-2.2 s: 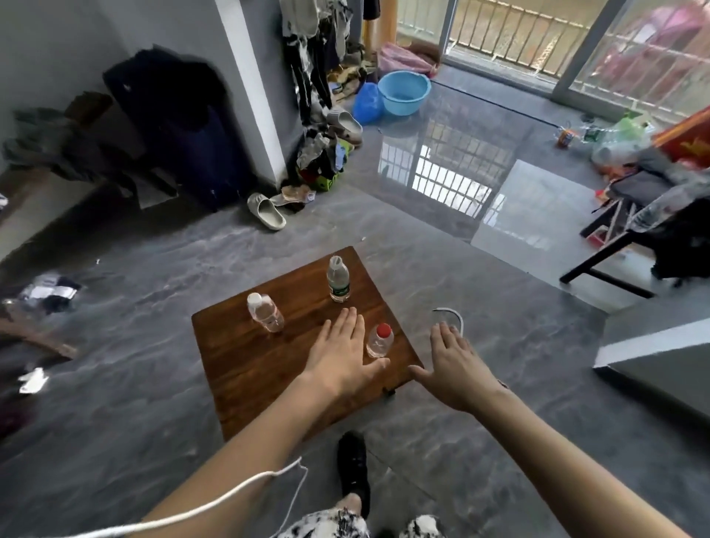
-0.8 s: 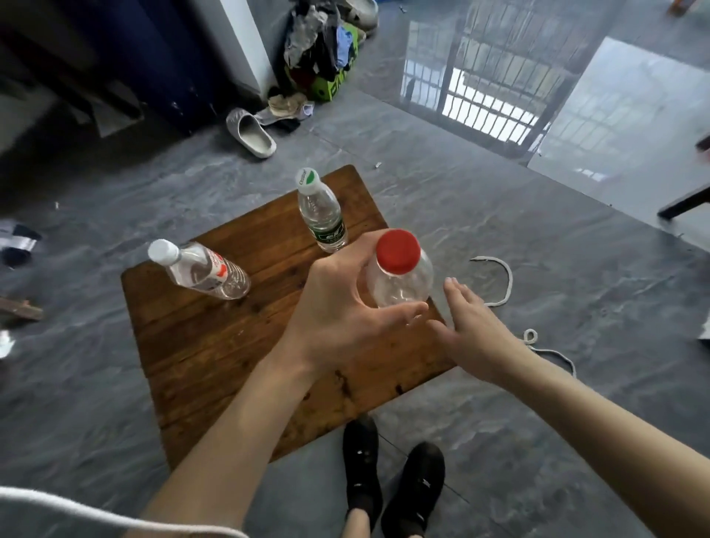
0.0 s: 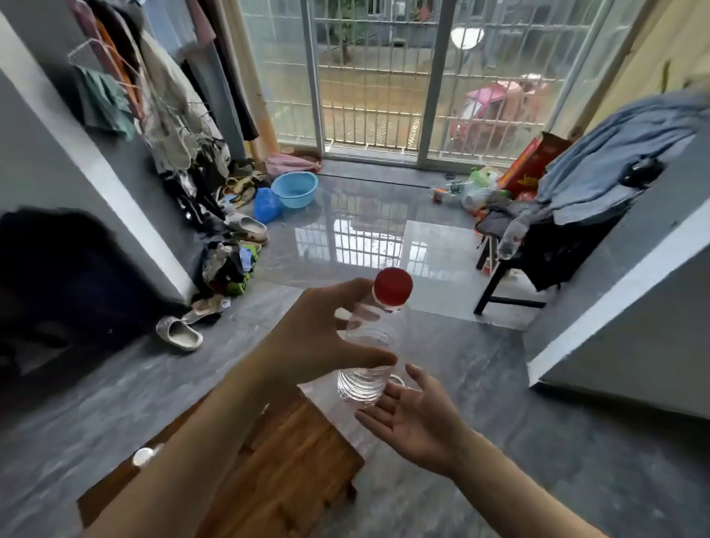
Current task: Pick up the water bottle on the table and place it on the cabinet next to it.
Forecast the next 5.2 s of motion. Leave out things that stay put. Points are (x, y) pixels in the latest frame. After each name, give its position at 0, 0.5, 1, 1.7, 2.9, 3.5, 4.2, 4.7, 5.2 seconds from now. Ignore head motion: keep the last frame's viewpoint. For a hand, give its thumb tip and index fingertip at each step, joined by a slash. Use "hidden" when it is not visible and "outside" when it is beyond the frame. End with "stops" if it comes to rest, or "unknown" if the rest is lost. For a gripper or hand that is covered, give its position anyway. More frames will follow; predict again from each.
clear plastic bottle with red cap: (373, 342) (620, 418) hidden hidden hidden hidden hidden hidden hidden
left hand: (393, 359)/(393, 294) (676, 474)/outside unknown
right hand: (403, 365)/(364, 385) (641, 478)/(549, 458) unknown

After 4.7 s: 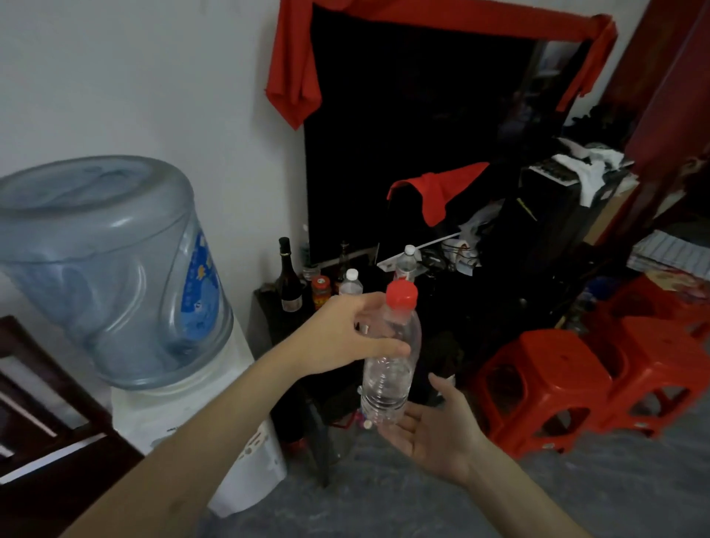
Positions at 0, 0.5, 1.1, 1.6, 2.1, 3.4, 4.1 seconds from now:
clear plastic bottle with red cap: (390, 355) (317, 301) (298, 306) (305, 302) (308, 304) (315, 316) (315, 316)
left hand: (408, 347)/(408, 317) (328, 277)/(327, 254) (310, 287)/(302, 273) (314, 298)/(304, 287) (318, 304)/(307, 292) (317, 386)/(270, 349) (258, 522)/(158, 517)
right hand: (421, 374)/(379, 408) (352, 318)/(323, 351) (320, 316)/(302, 338) (320, 312)/(305, 323) (327, 310)/(317, 333) (337, 376)/(331, 330) (277, 485)/(248, 420)

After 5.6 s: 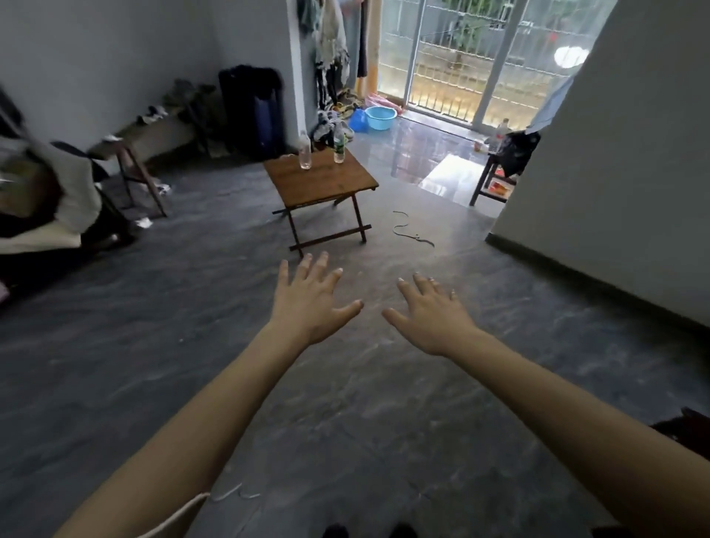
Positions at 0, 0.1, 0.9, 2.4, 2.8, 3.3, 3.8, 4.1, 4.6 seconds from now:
left hand: (362, 298)/(340, 262) (343, 294)/(319, 261) (371, 251)/(341, 228) (391, 129)/(377, 120) (426, 116)/(414, 109) (451, 100)/(442, 95) (436, 83)/(427, 80) (421, 84)/(410, 82) (416, 79)/(402, 78)
right hand: (383, 308)/(401, 275) (365, 302)/(382, 269) (394, 255)/(399, 232) (408, 130)/(414, 126) (444, 118)/(449, 114) (464, 108)/(472, 106) (451, 85)/(457, 84) (435, 82)/(439, 81) (429, 71)/(427, 69)

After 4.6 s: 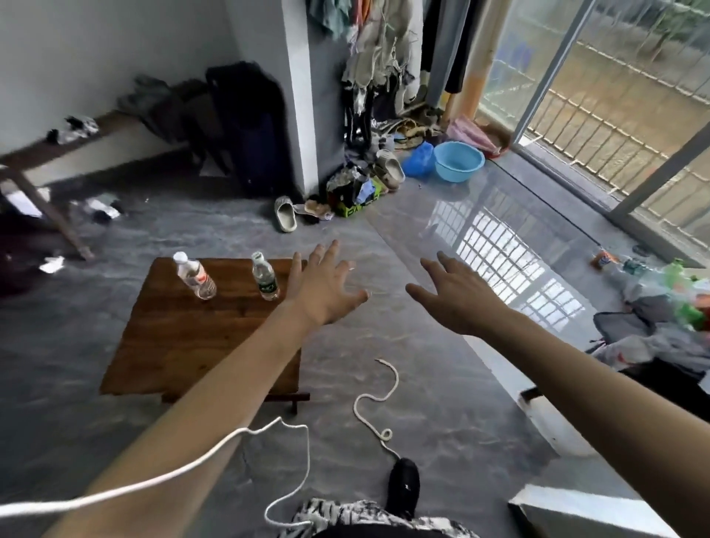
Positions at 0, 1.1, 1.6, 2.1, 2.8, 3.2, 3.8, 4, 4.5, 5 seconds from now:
water bottle with green label and white-green cap: (265, 277) (265, 277) (265, 277) (265, 277) (265, 277) (261, 275) (254, 230) (247, 189) (243, 132) (250, 70)
left hand: (369, 288)/(349, 257) (287, 207)/(257, 203) (254, 232)/(224, 238) (253, 241)/(226, 255) (281, 279)/(251, 287) (272, 266)/(251, 266) (265, 217)/(237, 215) (262, 172)/(228, 169) (266, 74)/(224, 60) (280, 16)/outside
right hand: (407, 285)/(424, 255) (310, 178)/(303, 159) (269, 187)/(260, 177) (256, 205)/(244, 205) (280, 263)/(271, 260) (285, 273)/(277, 273) (263, 231)/(267, 252) (262, 202)/(263, 227) (258, 135)/(264, 169) (277, 86)/(274, 120)

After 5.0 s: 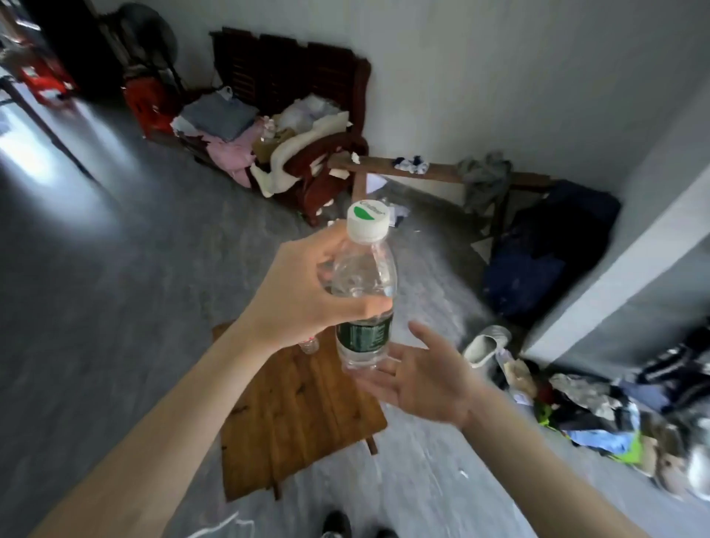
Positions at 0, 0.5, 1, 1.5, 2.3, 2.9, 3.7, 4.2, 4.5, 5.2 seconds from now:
water bottle with green label and white-green cap: (364, 291) (605, 370) outside hidden hidden outside hidden hidden hidden outside
left hand: (389, 294)/(381, 233) (664, 411)/(709, 334) unknown
right hand: (404, 320)/(359, 347) (610, 403)/(541, 386) unknown

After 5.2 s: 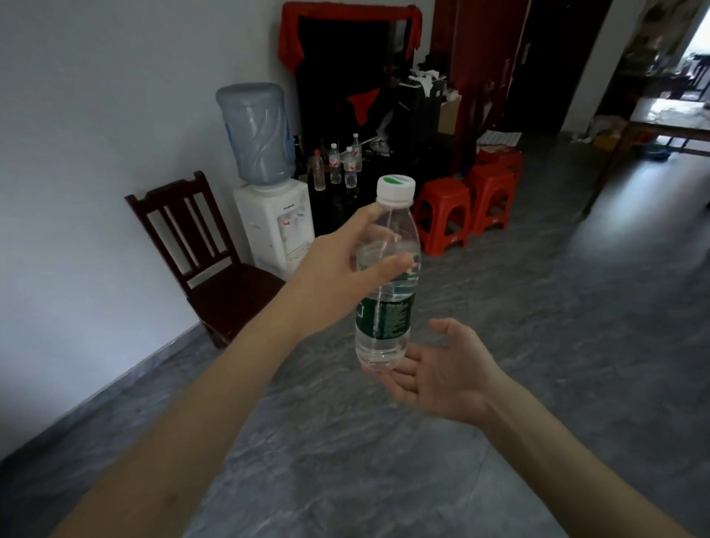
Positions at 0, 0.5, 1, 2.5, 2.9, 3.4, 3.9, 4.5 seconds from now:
water bottle with green label and white-green cap: (387, 277) (372, 193) (389, 151) (398, 118) (384, 127) (377, 135) (369, 144) (367, 150)
left hand: (409, 253)/(397, 205) (382, 161)/(375, 152) (397, 124)/(394, 118) (404, 99)/(400, 94) (389, 109)/(382, 109) (382, 123)/(377, 114) (374, 146)/(367, 140) (370, 150)/(363, 148)
right hand: (420, 323)/(371, 349) (397, 227)/(365, 248) (408, 179)/(383, 196) (410, 135)/(399, 147) (396, 141)/(389, 150) (386, 148)/(383, 154) (373, 160)/(372, 170) (368, 164)/(366, 174)

